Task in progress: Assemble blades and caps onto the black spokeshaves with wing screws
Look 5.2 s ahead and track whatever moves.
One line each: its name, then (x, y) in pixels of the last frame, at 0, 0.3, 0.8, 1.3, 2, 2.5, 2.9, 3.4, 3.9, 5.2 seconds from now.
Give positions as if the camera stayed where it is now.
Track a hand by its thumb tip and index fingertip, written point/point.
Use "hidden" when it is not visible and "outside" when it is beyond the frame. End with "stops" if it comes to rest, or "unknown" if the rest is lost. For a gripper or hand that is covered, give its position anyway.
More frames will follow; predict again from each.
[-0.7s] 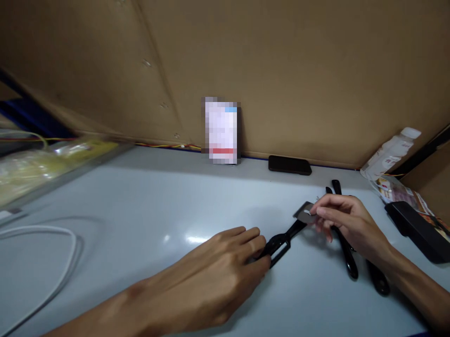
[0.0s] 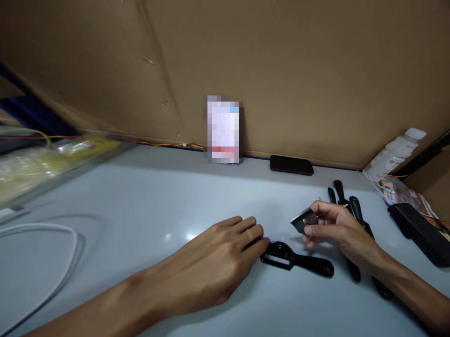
black spokeshave body: (280, 255) (281, 255) (286, 260) (286, 261) (286, 261) (287, 260) (286, 261) (286, 262) (287, 261) (287, 257)
grey slotted metal blade: (304, 221) (295, 234) (289, 240) (286, 252) (287, 252) (286, 251) (286, 251) (286, 251) hidden hidden
black spokeshave cap: hidden hidden hidden (323, 212) (323, 212) (324, 214) (304, 230) (285, 257) stops
small silver wing screw: hidden (320, 201) (320, 201) (320, 201) (320, 201) (320, 201) (320, 201) (320, 201) (322, 198) (287, 246)
left hand: (255, 252)/(268, 252) (253, 247)/(270, 249) (262, 253)/(267, 255) (252, 253)/(267, 257) (252, 254)/(270, 256) (251, 254)/(267, 260) (254, 254)/(268, 259) (252, 255)/(265, 261) (252, 254)/(269, 260) (259, 255)/(270, 256)
right hand: (304, 231)/(309, 227) (300, 229)/(300, 232) (295, 230)/(284, 230) (288, 240)/(279, 243) (292, 235)/(282, 237) (324, 213)/(323, 208) (304, 224)/(304, 233) (294, 235)/(295, 245) (322, 199)/(321, 198) (291, 245)/(291, 257)

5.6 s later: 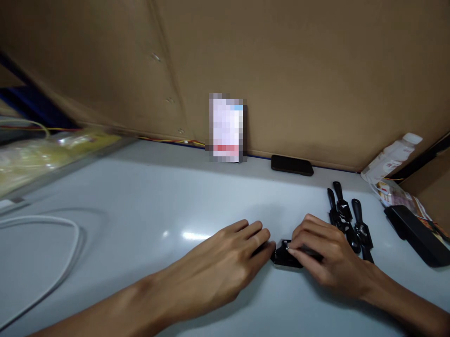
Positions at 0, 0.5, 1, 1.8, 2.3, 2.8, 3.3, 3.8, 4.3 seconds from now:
right hand: (291, 246)/(292, 257) (287, 248)/(291, 255) (294, 237)/(299, 258) (295, 239)/(301, 260) (289, 249)/(299, 270) (289, 247)/(293, 265) (298, 238)/(308, 261) (293, 235)/(304, 260) (296, 234)/(308, 258)

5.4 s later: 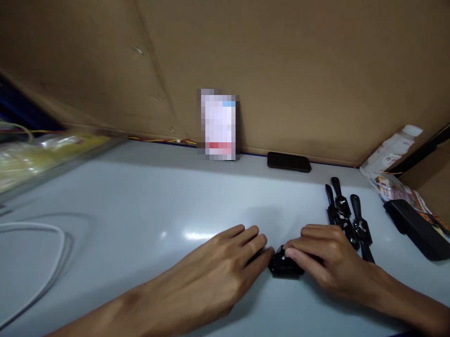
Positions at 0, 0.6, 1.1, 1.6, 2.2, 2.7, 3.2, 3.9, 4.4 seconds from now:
black spokeshave body: (285, 265) (287, 265) (286, 264) (286, 264) (281, 264) (280, 265) (256, 236) (255, 247) (269, 249)
black spokeshave cap: (284, 261) (284, 261) (284, 261) (284, 261) (284, 261) (284, 261) (263, 236) hidden hidden
small silver wing screw: (285, 251) (287, 253) (287, 253) (287, 253) (283, 254) (281, 253) (261, 228) (253, 251) hidden
left hand: (256, 260)/(268, 261) (254, 258)/(268, 261) (252, 260)/(270, 258) (248, 261)/(269, 260) (250, 261)/(268, 258) (241, 266)/(264, 260) (230, 211)/(252, 213) (254, 244)/(262, 248) (261, 256)/(268, 243)
right hand: (286, 253)/(292, 271) (297, 234)/(306, 257) (310, 269)/(291, 255) (308, 265)/(294, 261) (288, 259)/(282, 255) (282, 251)/(286, 258) (321, 200)/(320, 206) (278, 272)/(280, 261) (299, 251)/(290, 254)

